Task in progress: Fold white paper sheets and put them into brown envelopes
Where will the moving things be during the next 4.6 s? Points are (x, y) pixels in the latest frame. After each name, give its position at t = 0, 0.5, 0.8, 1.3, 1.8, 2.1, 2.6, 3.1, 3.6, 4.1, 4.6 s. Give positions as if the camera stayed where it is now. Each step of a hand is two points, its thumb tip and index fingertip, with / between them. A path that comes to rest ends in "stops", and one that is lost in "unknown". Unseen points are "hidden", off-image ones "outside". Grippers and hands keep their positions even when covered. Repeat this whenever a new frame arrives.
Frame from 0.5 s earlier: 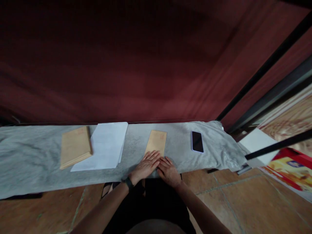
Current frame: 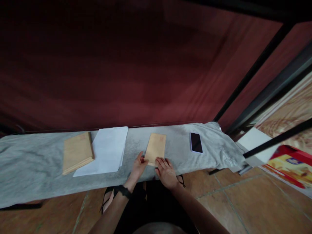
brown envelope: (155, 150) (160, 144) (158, 146) (154, 148) stops
left hand: (148, 161)/(146, 152) (158, 157)/(153, 150) (157, 160)/(153, 152) (148, 158)/(149, 149) (159, 141)/(158, 135) (160, 143)/(161, 137) (164, 155)/(165, 147) (165, 168)/(167, 159) (168, 176)/(167, 164) (168, 181)/(166, 165) (167, 182)/(166, 169)
right hand: (156, 169)/(154, 161) (164, 156)/(159, 158) (158, 160)/(157, 163) (163, 162)/(160, 161) (164, 166)/(160, 160) (164, 166)/(160, 161) (168, 163)/(163, 164) (169, 161)/(165, 166) (161, 156)/(157, 154) (158, 146)/(159, 139) (161, 162)/(159, 154)

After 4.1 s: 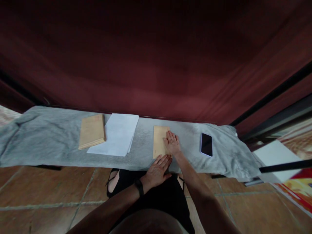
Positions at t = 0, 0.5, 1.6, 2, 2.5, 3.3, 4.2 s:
left hand: (172, 176)/(172, 160) (170, 177)/(171, 164) (159, 172)/(158, 158) (165, 162)/(166, 152) (170, 142)/(170, 134) (169, 145)/(171, 138) unknown
right hand: (166, 140)/(167, 133) (168, 157)/(166, 148) (167, 163)/(168, 152) (167, 162)/(168, 152) (166, 162)/(167, 151) (166, 162)/(167, 151) (165, 159)/(165, 150)

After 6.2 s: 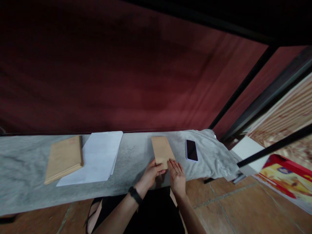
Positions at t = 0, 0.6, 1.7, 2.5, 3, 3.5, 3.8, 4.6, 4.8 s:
brown envelope: (163, 151) (163, 153) (163, 154) (164, 155) (165, 152) (176, 151) stops
white paper sheet: (96, 158) (96, 158) (96, 158) (96, 158) (96, 158) (96, 158) (96, 158) (95, 159) (118, 160)
left hand: (165, 165)/(164, 160) (161, 169)/(156, 159) (167, 182)/(169, 172) (161, 184)/(163, 172) (161, 184)/(163, 171) (144, 183)/(146, 171) (119, 175)/(114, 166) (108, 176)/(112, 173) (132, 175)/(136, 172)
right hand: (172, 173)/(167, 161) (163, 160)/(162, 153) (164, 160)/(164, 151) (174, 167)/(173, 164) (176, 163)/(176, 159) (186, 163)/(187, 160) (174, 165)/(174, 159) (162, 170)/(161, 163) (156, 167)/(154, 162)

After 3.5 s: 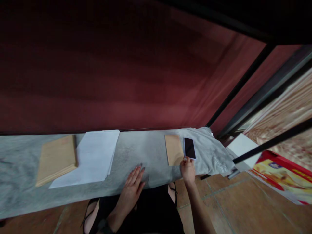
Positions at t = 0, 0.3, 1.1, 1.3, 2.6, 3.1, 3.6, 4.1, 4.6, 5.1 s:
white paper sheet: (92, 157) (92, 157) (89, 161) (114, 161) (138, 158) stops
left hand: (142, 182)/(144, 170) (116, 175)/(111, 166) (104, 177)/(108, 173) (129, 175)/(133, 172) (134, 166)/(132, 156) (134, 159)/(132, 150) (136, 144)/(134, 138) (132, 143)/(129, 137) (131, 145)/(129, 139) (139, 172)/(139, 162)
right hand: (184, 161)/(184, 158) (172, 164)/(173, 158) (160, 169)/(159, 162) (154, 167)/(152, 161) (142, 166)/(144, 157) (148, 158)/(151, 150) (142, 144)/(143, 138) (147, 143)/(149, 137) (146, 155)/(148, 147) (148, 156)/(150, 148)

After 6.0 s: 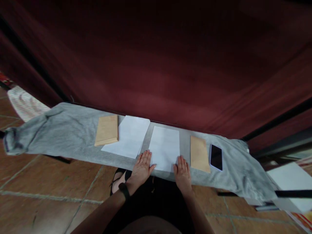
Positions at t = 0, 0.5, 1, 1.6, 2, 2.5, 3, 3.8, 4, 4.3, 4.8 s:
white paper sheet: (164, 148) (163, 148) (164, 148) (164, 148) (164, 147) (164, 148) (163, 149) (164, 148) (164, 149) (163, 150) (162, 162)
left hand: (154, 165)/(152, 153) (166, 171)/(167, 159) (163, 175)/(161, 157) (165, 158)/(166, 148) (158, 152)/(157, 143) (166, 141)/(167, 135) (163, 135)/(163, 129) (149, 155)/(147, 151) (151, 152)/(148, 149) (151, 158)/(148, 151) (141, 170)/(141, 160)
right hand: (175, 167)/(178, 157) (166, 164)/(164, 155) (172, 166)/(175, 155) (167, 154)/(168, 147) (173, 155)/(176, 147) (168, 140)/(168, 135) (170, 135)/(171, 131) (173, 165)/(174, 156) (172, 168)/(174, 159) (176, 174)/(174, 163) unknown

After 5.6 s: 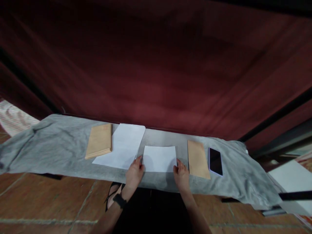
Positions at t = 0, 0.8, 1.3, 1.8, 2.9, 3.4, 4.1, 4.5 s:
left hand: (142, 166)/(142, 157) (154, 159)/(153, 151) (161, 156)/(162, 148) (160, 156)/(162, 148) (161, 171)/(160, 160) (163, 177)/(163, 167) (155, 164)/(154, 154) (153, 154)/(149, 146)
right hand: (177, 167)/(176, 160) (164, 159)/(166, 151) (165, 159)/(167, 151) (165, 170)/(170, 160) (171, 173)/(175, 163) (158, 159)/(157, 152) (159, 157)/(158, 149) (159, 156)/(158, 149)

